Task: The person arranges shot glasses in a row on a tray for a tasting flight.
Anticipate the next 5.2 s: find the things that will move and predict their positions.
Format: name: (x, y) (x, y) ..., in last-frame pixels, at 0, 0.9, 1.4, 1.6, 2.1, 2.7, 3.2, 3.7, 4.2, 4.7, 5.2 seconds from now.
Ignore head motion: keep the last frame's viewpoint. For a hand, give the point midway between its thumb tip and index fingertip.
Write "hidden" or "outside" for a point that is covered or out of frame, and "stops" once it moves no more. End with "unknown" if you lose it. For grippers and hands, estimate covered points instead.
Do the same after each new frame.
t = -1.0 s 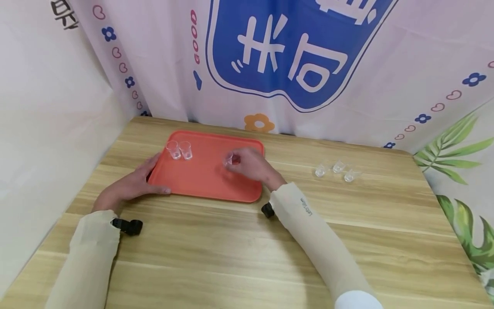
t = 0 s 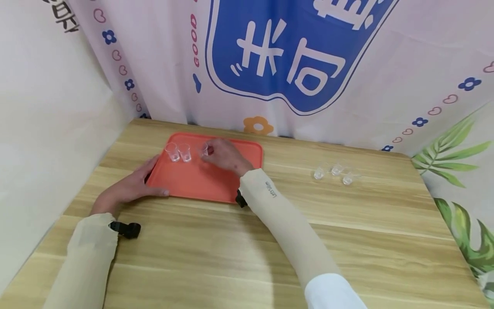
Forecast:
right hand: (196, 157) (189, 157) (189, 157) (190, 158) (190, 159) (190, 159) (191, 160) (196, 161) (211, 158) (231, 162) (269, 164)

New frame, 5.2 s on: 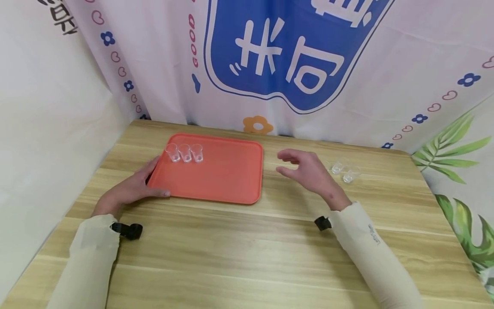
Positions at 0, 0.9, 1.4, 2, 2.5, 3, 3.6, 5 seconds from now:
right hand: (269, 163) (343, 166) (351, 170) (348, 172) (344, 172) (343, 175) (342, 175) (331, 177)

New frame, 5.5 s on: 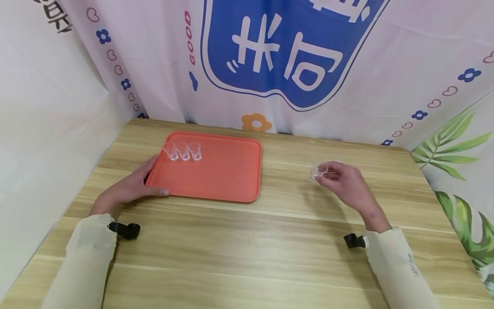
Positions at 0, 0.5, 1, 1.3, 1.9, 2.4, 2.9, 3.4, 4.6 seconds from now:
clear shot glass: (319, 173) (295, 173) (269, 166) (258, 161) (236, 156) (223, 155) (215, 153) (213, 153) (209, 151)
right hand: (310, 176) (285, 175) (259, 169) (248, 164) (226, 159) (214, 157) (207, 156) (206, 155) (201, 152)

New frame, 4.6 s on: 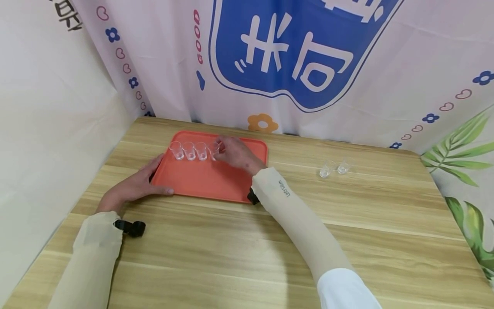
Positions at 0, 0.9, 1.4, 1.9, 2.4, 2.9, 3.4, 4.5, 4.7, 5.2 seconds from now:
right hand: (207, 152) (208, 154) (209, 156) (220, 153) (235, 157) (260, 160) (297, 161) (316, 164) stops

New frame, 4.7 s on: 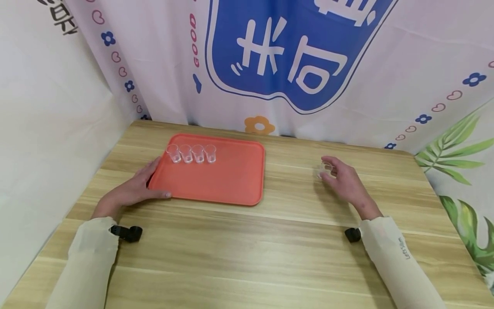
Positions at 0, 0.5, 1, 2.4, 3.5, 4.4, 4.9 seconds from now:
clear shot glass: (322, 172) (323, 172) (323, 172) (309, 163) (274, 157) (242, 156) (231, 155)
right hand: (314, 166) (315, 168) (314, 171) (298, 164) (262, 157) (232, 158) (221, 157)

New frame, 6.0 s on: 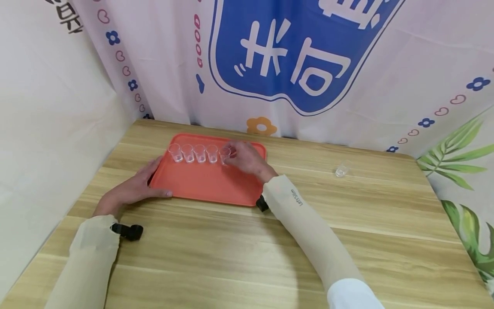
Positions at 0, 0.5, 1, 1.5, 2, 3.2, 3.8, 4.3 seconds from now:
right hand: (216, 157) (216, 158) (218, 160) (220, 161) (229, 160) (296, 163) (330, 154) (336, 157)

